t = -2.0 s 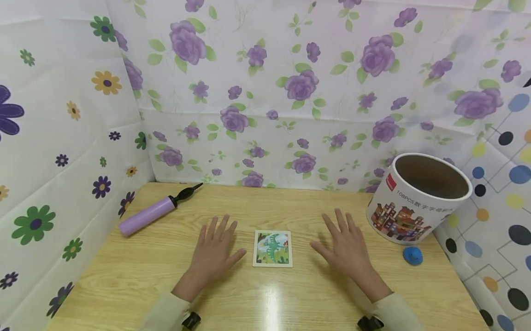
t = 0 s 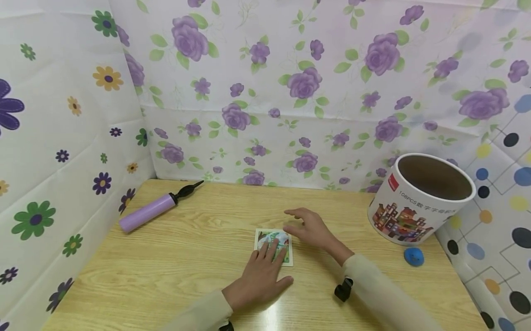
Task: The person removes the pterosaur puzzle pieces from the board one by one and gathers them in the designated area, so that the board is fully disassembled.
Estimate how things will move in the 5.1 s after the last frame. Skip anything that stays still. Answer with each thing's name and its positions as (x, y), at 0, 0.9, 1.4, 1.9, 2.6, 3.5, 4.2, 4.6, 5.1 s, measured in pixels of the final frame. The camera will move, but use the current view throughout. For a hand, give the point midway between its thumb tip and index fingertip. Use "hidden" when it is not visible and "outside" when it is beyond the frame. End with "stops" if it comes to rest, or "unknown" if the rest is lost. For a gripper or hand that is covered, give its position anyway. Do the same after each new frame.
puzzle corner piece with brown and green foliage: (262, 236) (262, 236) (262, 236) (262, 236) (262, 236) (263, 236) (263, 235) (265, 232) (284, 229)
right hand: (281, 218) (263, 225) (258, 229) (257, 233) (257, 234) (257, 234) (257, 231) (260, 226) (280, 221)

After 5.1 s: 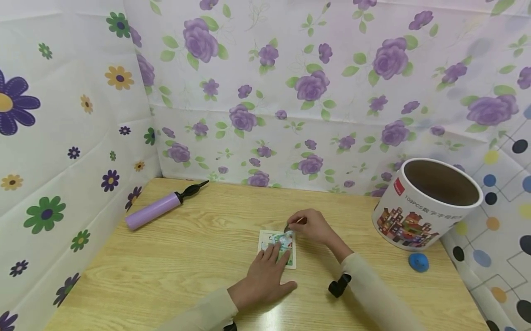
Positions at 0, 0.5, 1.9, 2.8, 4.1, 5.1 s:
puzzle corner piece with brown and green foliage: (288, 231) (307, 234) (308, 236) hidden hidden hidden
right hand: (285, 223) (303, 225) (303, 227) (277, 226) (267, 236) (273, 226)

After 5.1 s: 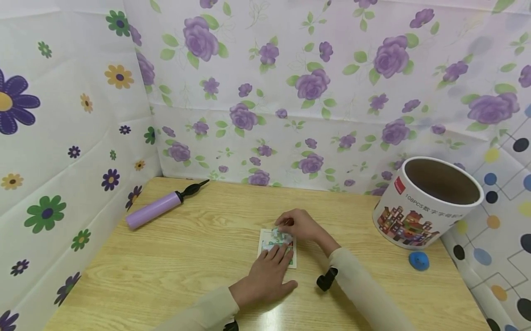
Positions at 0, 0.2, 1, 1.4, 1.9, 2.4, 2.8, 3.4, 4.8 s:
puzzle edge piece with teal pterosaur tip: (277, 234) (284, 231) (315, 234) (320, 236) stops
right hand: (274, 225) (280, 223) (309, 227) (315, 229) (317, 229) (316, 227) (308, 223) (288, 227) (280, 238)

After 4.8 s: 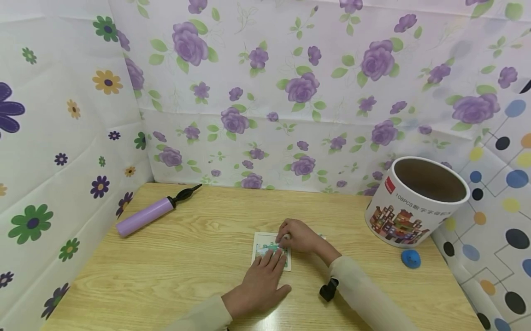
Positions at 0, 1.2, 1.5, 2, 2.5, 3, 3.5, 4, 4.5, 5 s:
pale blue and white puzzle corner piece: (285, 238) (309, 238) (322, 236) (333, 239) stops
right hand: (274, 240) (303, 229) (315, 229) (327, 230) (326, 231) (325, 230) (309, 230) (292, 231) (272, 231) (260, 238)

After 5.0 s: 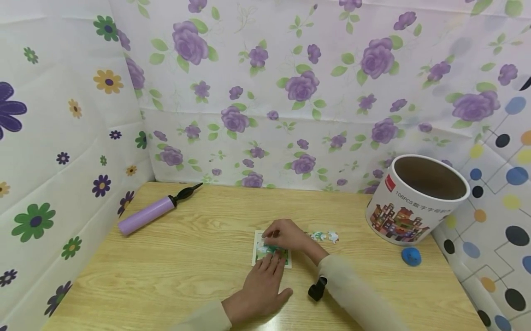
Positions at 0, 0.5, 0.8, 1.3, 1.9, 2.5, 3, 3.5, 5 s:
light blue puzzle edge piece: (261, 248) (261, 248) (261, 248) (261, 248) (264, 246) (283, 240) (301, 244) (304, 248) (304, 249)
right hand: (260, 237) (257, 241) (257, 243) (256, 241) (258, 238) (278, 231) (295, 236) (297, 241) (286, 237)

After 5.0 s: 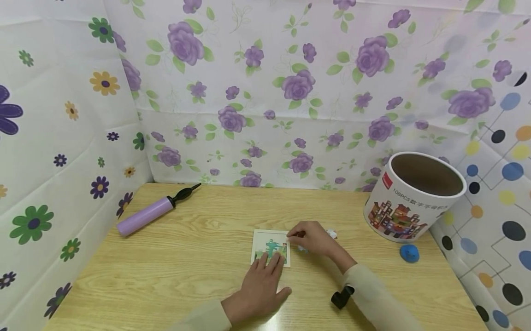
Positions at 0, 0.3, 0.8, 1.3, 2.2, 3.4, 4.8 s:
puzzle piece with teal pterosaur body: (272, 246) (272, 246) (272, 246) (271, 248) (271, 246) (307, 240) (319, 248)
right hand: (284, 236) (277, 235) (268, 237) (267, 239) (267, 238) (305, 231) (312, 240)

